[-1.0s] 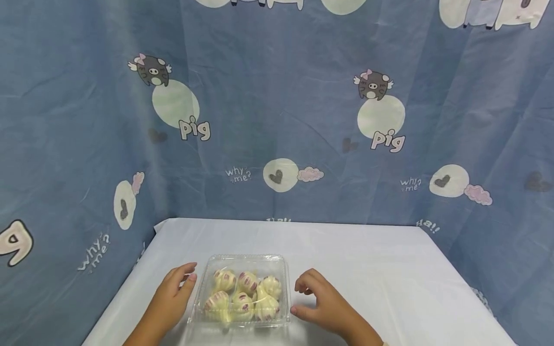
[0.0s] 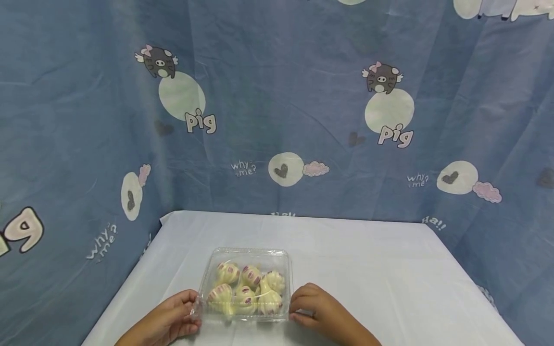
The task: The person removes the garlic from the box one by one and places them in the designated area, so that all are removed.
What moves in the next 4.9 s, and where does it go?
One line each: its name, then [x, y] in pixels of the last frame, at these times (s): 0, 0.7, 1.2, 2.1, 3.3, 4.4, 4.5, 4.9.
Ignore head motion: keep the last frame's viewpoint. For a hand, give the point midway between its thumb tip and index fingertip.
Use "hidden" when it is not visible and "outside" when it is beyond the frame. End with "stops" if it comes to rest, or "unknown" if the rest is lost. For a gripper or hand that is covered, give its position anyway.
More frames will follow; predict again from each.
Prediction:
clear plastic clamshell box: [245, 285] [246, 285] [245, 284] [244, 285] [247, 272] stops
left hand: [192, 302] [191, 307] [191, 309] [190, 294] [194, 284] stops
right hand: [281, 315] [280, 308] [280, 308] [282, 303] [292, 232] [294, 236] stops

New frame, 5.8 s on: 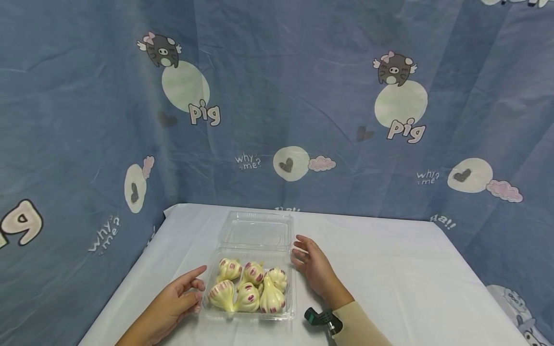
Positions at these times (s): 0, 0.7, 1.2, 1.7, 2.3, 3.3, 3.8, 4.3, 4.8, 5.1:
purple-streaked garlic bulb: [272, 299] [272, 299] [272, 299] [272, 299] [272, 299] [266, 301] [266, 299] [267, 298] [270, 293] [269, 284]
right hand: [294, 236] [289, 240] [276, 257] [260, 279] [252, 289] [252, 303] [253, 299] [254, 295] [257, 286] [261, 277]

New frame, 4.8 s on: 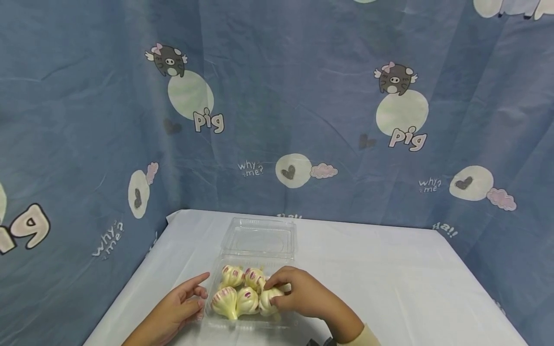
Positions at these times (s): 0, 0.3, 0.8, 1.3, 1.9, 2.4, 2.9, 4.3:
purple-streaked garlic bulb: [271, 301] [271, 292] [278, 276] [294, 265] [309, 263] [324, 269] [333, 273] [333, 273]
right hand: [259, 294] [262, 284] [273, 267] [289, 256] [304, 254] [318, 258] [327, 261] [327, 258]

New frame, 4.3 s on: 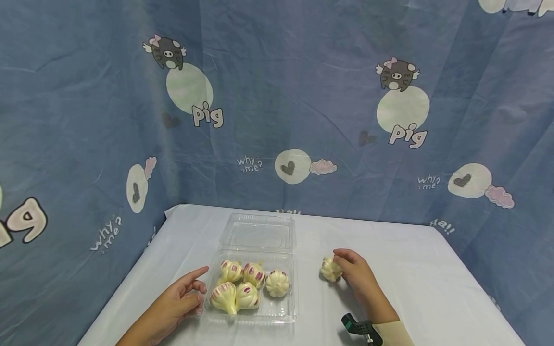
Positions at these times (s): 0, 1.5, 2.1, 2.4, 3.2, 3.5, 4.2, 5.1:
right hand: [325, 254] [286, 262] [270, 270] [265, 270] [252, 280] [252, 283] [259, 281] [260, 272]

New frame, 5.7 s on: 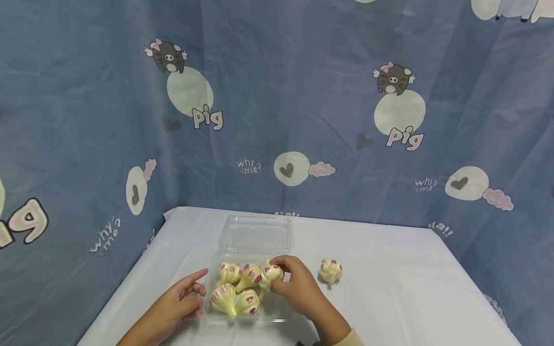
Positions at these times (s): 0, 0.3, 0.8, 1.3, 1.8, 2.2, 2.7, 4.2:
purple-streaked garlic bulb: [272, 276] [277, 275] [297, 272] [313, 269] [329, 265] [340, 264] [351, 265] [352, 274]
right hand: [262, 273] [268, 271] [288, 268] [304, 264] [320, 261] [332, 260] [344, 260] [346, 269]

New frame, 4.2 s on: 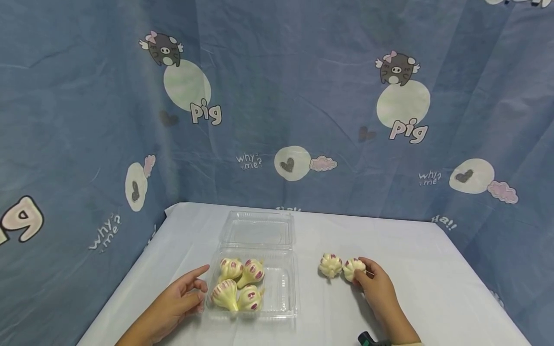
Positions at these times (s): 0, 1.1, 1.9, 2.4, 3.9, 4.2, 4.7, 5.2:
right hand: [348, 264] [353, 262] [351, 259] [337, 260] [262, 287] [256, 289] [245, 288] [244, 286]

